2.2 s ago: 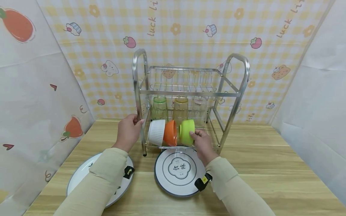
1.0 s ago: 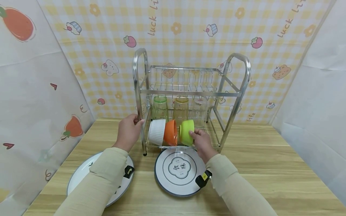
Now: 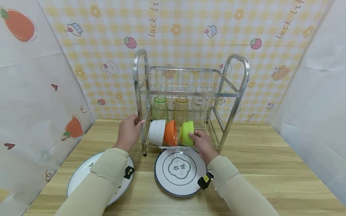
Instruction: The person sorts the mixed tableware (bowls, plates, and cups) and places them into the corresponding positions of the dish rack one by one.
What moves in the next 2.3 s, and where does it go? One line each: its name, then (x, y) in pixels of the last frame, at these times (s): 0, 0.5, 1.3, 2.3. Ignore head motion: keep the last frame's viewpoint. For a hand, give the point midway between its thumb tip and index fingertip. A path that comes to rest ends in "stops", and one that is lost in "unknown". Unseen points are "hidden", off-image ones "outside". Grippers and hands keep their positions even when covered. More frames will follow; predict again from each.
left hand: (140, 121) (141, 122) (135, 126) (101, 143)
right hand: (187, 134) (186, 135) (188, 137) (196, 142)

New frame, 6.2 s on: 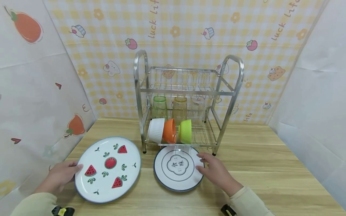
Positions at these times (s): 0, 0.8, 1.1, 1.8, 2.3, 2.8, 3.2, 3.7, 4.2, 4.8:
watermelon pattern plate: hidden (122, 158) (129, 154) (150, 149) (165, 146) (172, 141) (174, 140) (177, 138) (179, 137) (181, 135)
right hand: (195, 162) (189, 161) (187, 158) (180, 155) (182, 150) (187, 145) (189, 141) (192, 139) (194, 137) (197, 135)

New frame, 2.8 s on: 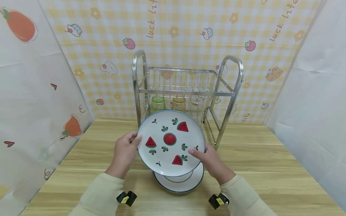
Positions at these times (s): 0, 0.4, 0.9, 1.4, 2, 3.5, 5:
watermelon pattern plate: (171, 142) (174, 141) (176, 139) (178, 138) (181, 136) (201, 99) (222, 45)
left hand: (138, 134) (141, 133) (143, 131) (145, 129) (148, 128) (136, 109) (142, 115)
right hand: (186, 146) (188, 142) (192, 140) (194, 138) (197, 136) (218, 100) (235, 48)

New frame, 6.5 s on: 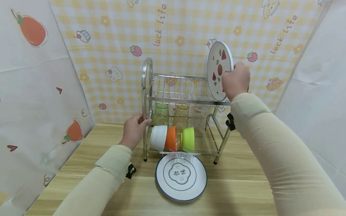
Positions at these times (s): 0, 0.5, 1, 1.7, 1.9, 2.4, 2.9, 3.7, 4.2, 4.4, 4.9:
watermelon pattern plate: (220, 71) (219, 74) (219, 76) (218, 77) (218, 77) (219, 77) (221, 77) (222, 78) (223, 78) stops
right hand: (227, 72) (224, 74) (223, 75) (223, 76) (223, 76) (224, 78) stops

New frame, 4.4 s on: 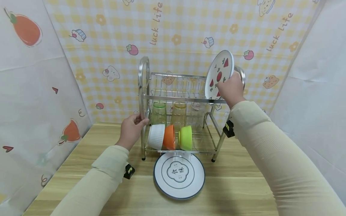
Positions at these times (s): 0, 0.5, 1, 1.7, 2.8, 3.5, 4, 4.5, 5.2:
left hand: (144, 119) (144, 120) (142, 122) (136, 133) (147, 160) (153, 171) (154, 173) (155, 176) (155, 177)
right hand: (220, 78) (221, 78) (223, 80) (224, 97) (213, 141) (206, 151) stops

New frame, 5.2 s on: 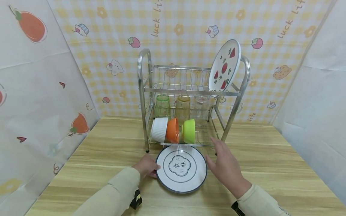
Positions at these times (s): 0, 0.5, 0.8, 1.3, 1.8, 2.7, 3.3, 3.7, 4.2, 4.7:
blue-rimmed plate with Chinese characters: (181, 167) (180, 172) (180, 176) (182, 176) (183, 165) (181, 150) (181, 145) (182, 144) stops
left hand: (157, 170) (154, 172) (154, 175) (155, 174) (157, 163) (154, 152) (154, 148) (155, 146) stops
right hand: (207, 148) (207, 147) (207, 147) (206, 147) (206, 147) (203, 149) (200, 150) (199, 150) stops

